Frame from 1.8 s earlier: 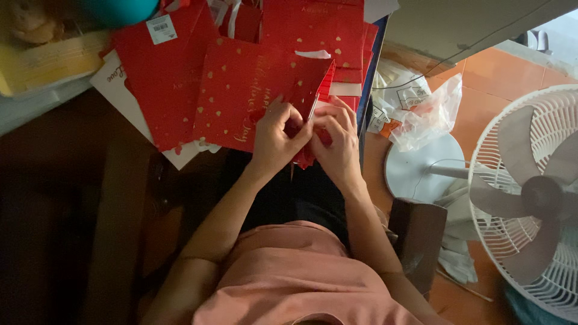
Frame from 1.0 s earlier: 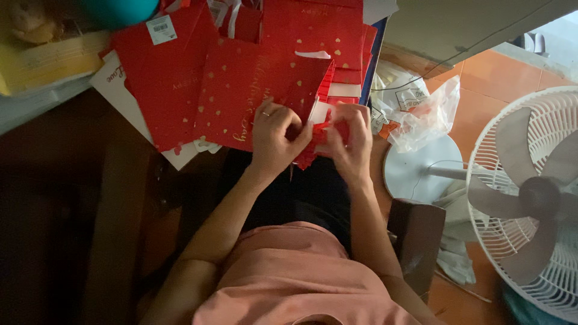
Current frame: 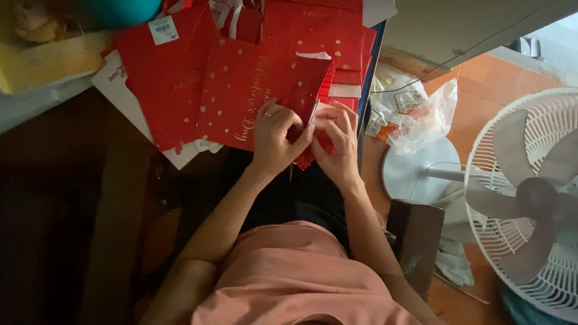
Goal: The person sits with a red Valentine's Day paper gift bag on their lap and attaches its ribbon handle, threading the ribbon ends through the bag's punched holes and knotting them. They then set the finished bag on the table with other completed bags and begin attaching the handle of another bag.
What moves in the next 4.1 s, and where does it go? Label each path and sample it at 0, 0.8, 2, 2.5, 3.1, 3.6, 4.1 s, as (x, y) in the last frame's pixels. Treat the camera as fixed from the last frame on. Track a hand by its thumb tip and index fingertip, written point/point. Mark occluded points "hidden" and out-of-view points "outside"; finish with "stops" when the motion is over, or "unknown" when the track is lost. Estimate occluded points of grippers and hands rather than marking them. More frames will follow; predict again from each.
left hand: (312, 126)/(298, 132) (311, 127)/(297, 131) (313, 126)/(299, 130) (313, 126)/(298, 130) (302, 134)/(301, 127) (302, 131)/(300, 128) (314, 147)/(310, 114)
right hand: (314, 135)/(317, 127) (325, 124)/(329, 120) (318, 132)/(321, 118) (322, 128)/(326, 116) (315, 134)/(318, 125) (313, 136)/(315, 119) (310, 137)/(314, 120)

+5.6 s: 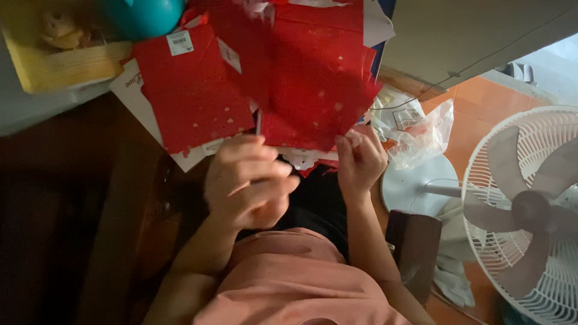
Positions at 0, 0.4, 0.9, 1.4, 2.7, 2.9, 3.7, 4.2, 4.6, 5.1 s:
red Valentine's Day paper gift bag: (298, 81) (270, 118) (267, 121) stops
red ribbon handle: hidden hidden (324, 114) (312, 133) (314, 126) (314, 126) (301, 123) (300, 115) (282, 106) (300, 130)
left hand: (290, 171)/(294, 175) (325, 129)/(322, 111) (316, 125)/(311, 116) (314, 139)/(318, 132) (308, 129)/(307, 117) (304, 127)/(304, 121) (301, 112)/(298, 110) (314, 127)/(304, 107) (289, 105)/(284, 97) (317, 129)/(314, 117)
right hand: (340, 135)/(346, 135) (338, 130)/(339, 113) (334, 123)/(325, 114) (325, 132)/(328, 111) (321, 130)/(319, 125) (321, 129)/(320, 119) (321, 127)/(318, 124) stops

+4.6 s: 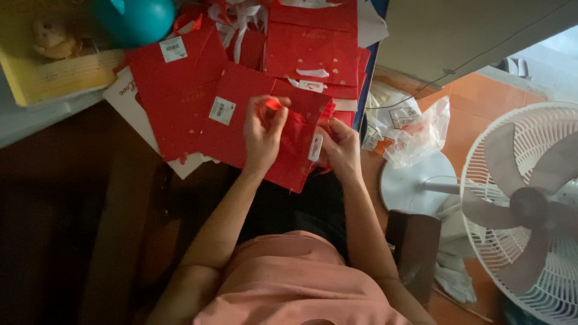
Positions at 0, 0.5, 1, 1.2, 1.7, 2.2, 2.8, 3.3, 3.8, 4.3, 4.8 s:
red Valentine's Day paper gift bag: (264, 126) (263, 126) (263, 127) (263, 126) (263, 126) (263, 126) (265, 126) (265, 124) (274, 99) stops
red ribbon handle: (278, 108) (297, 132) (295, 123) (297, 126) (292, 128) (292, 129) (291, 116) (302, 130) (313, 144) stops
left hand: (285, 107)/(280, 99) (314, 130)/(310, 118) (293, 113)/(288, 115) (309, 129)/(301, 118) (302, 122)/(295, 123) (305, 125)/(300, 125) (288, 109)/(287, 105) (315, 177)/(304, 145) (306, 130)/(297, 129) (307, 128)/(294, 135) (308, 128)/(293, 137)
right hand: (316, 128)/(313, 127) (318, 131)/(316, 127) (314, 131)/(313, 130) (314, 132)/(313, 129) (313, 131)/(313, 128) (314, 133)/(314, 130) (320, 125)/(319, 118) (325, 123)/(325, 109) (321, 132)/(321, 123) (308, 142)/(311, 131) (310, 140)/(312, 130)

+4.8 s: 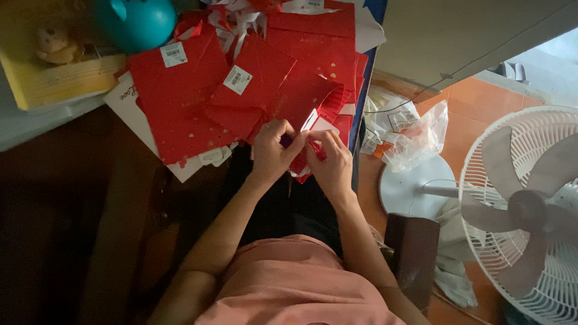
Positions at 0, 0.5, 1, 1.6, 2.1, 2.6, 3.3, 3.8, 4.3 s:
right hand: (309, 144)/(311, 134) (320, 135)/(322, 131) (312, 139)/(313, 135) (307, 141)/(311, 136) (306, 143)/(310, 135) (307, 143)/(311, 134) (309, 142)/(315, 133) (309, 140)/(313, 136) (313, 139)/(317, 135)

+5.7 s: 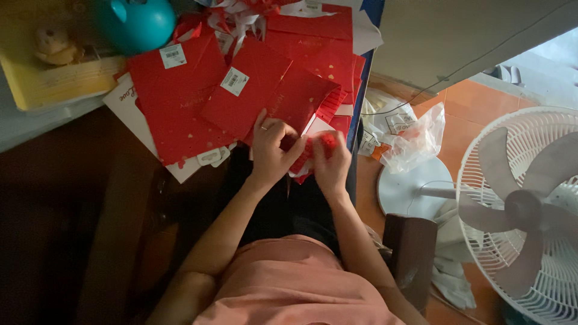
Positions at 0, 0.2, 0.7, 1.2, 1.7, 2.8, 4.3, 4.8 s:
red Valentine's Day paper gift bag: (270, 102) (271, 102) (270, 102) (270, 103) (270, 102) (272, 103) (245, 124) (245, 125)
red ribbon handle: (327, 142) (326, 140) (328, 144) (322, 143) (317, 143) (315, 145) (299, 150) (303, 159)
left hand: (306, 136)/(294, 139) (306, 136)/(293, 140) (306, 136)/(293, 140) (305, 136)/(292, 140) (306, 136)/(292, 140) (293, 142)/(298, 134) (286, 146)/(283, 142) (304, 151)/(289, 136)
right hand: (315, 140)/(319, 135) (315, 139)/(319, 133) (315, 140)/(318, 135) (315, 141)/(319, 138) (312, 142)/(317, 138) (312, 144)/(316, 136) (305, 156)/(302, 141) (308, 156)/(301, 140)

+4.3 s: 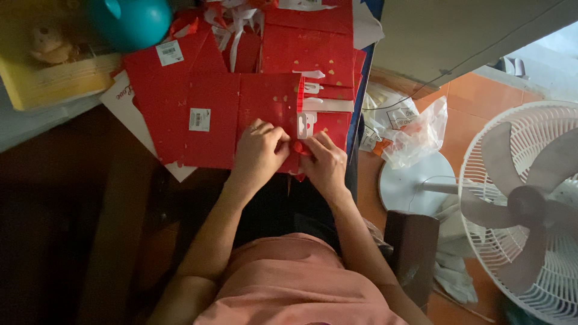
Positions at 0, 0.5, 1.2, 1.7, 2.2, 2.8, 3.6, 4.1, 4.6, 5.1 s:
red Valentine's Day paper gift bag: (244, 122) (244, 123) (245, 121) (248, 118) (222, 88) (206, 88) (183, 99) stops
red ribbon handle: (299, 147) (303, 155) (366, 126) (335, 125) (302, 100) (324, 86) (252, 124) (244, 124) (234, 86) (281, 90)
left hand: (286, 143)/(283, 139) (304, 148)/(290, 133) (315, 139)/(294, 113) (283, 126)/(283, 105) (218, 119)/(226, 95) (236, 135)/(239, 130) outside outside outside (275, 105)/(278, 92)
right hand: (306, 152)/(302, 138) (309, 153)/(301, 137) (350, 122)/(347, 114) (327, 130)/(319, 126) (288, 105)/(284, 97) (313, 86)/(302, 68) (223, 66)/(212, 37) (213, 66)/(204, 46) (204, 41)/(194, 40) (295, 28)/(268, 44)

